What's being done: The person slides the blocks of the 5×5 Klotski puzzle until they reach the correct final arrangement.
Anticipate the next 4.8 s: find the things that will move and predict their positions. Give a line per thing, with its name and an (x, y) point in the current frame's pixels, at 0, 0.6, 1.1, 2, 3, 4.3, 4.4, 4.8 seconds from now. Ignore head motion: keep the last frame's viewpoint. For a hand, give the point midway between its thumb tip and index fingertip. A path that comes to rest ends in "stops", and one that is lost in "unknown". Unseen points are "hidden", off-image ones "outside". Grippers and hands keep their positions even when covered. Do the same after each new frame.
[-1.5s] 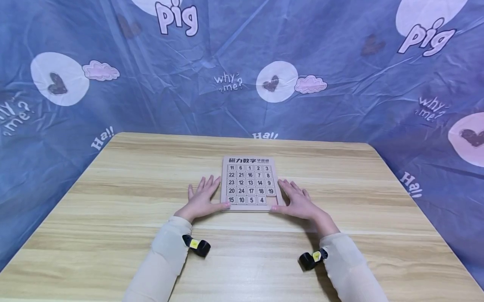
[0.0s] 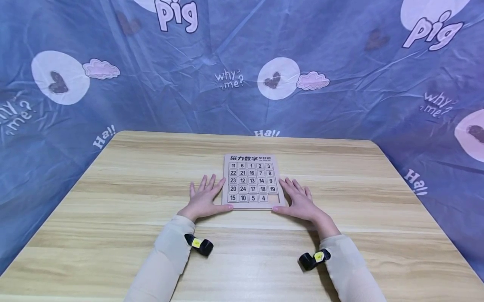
number 5 tile: (253, 198) (253, 198) (253, 198) hidden hidden hidden (264, 199) (264, 199)
number 4 tile: (263, 198) (263, 198) (263, 198) (263, 198) hidden (274, 199) stops

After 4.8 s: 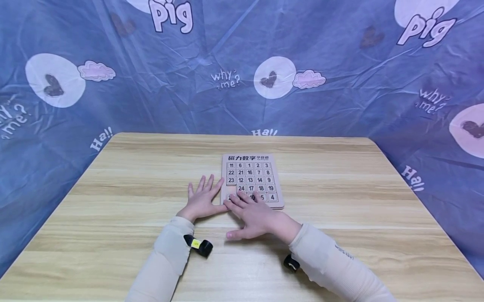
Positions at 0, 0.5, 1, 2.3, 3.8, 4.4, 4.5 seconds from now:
number 4 tile: (272, 198) (272, 198) (272, 198) hidden (271, 192) stops
number 24 tile: (241, 189) (241, 189) (241, 189) (231, 189) stops
number 17 tile: (251, 189) (251, 189) (251, 189) (241, 189) stops
number 18 tile: (261, 189) (261, 189) (261, 189) (251, 188) stops
number 19 tile: (271, 189) (271, 189) (271, 189) (261, 188) stops

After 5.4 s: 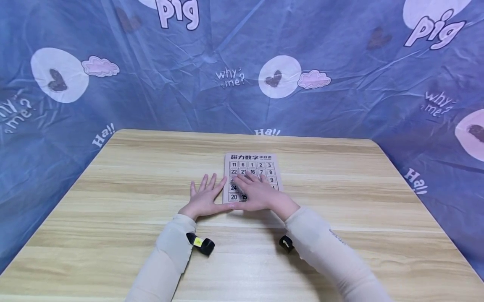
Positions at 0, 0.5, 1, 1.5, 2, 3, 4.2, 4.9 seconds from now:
number 15 tile: (244, 197) (246, 197) (247, 197) hidden hidden hidden hidden (255, 197)
number 5 tile: (265, 197) (265, 197) (268, 197) (272, 197) stops
number 20 tile: (234, 197) (235, 197) (237, 197) hidden hidden hidden hidden (244, 197)
right hand: (234, 192) (227, 215) (231, 219) unknown

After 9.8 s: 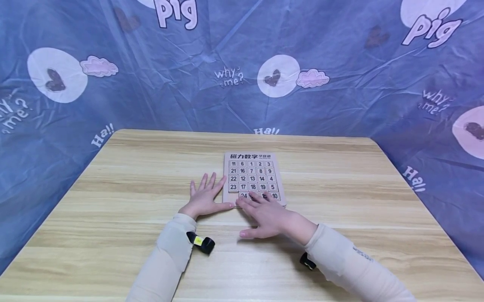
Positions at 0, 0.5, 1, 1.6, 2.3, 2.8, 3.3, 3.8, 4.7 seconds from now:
right hand: (242, 218) (240, 204) (231, 186) (229, 187) unknown

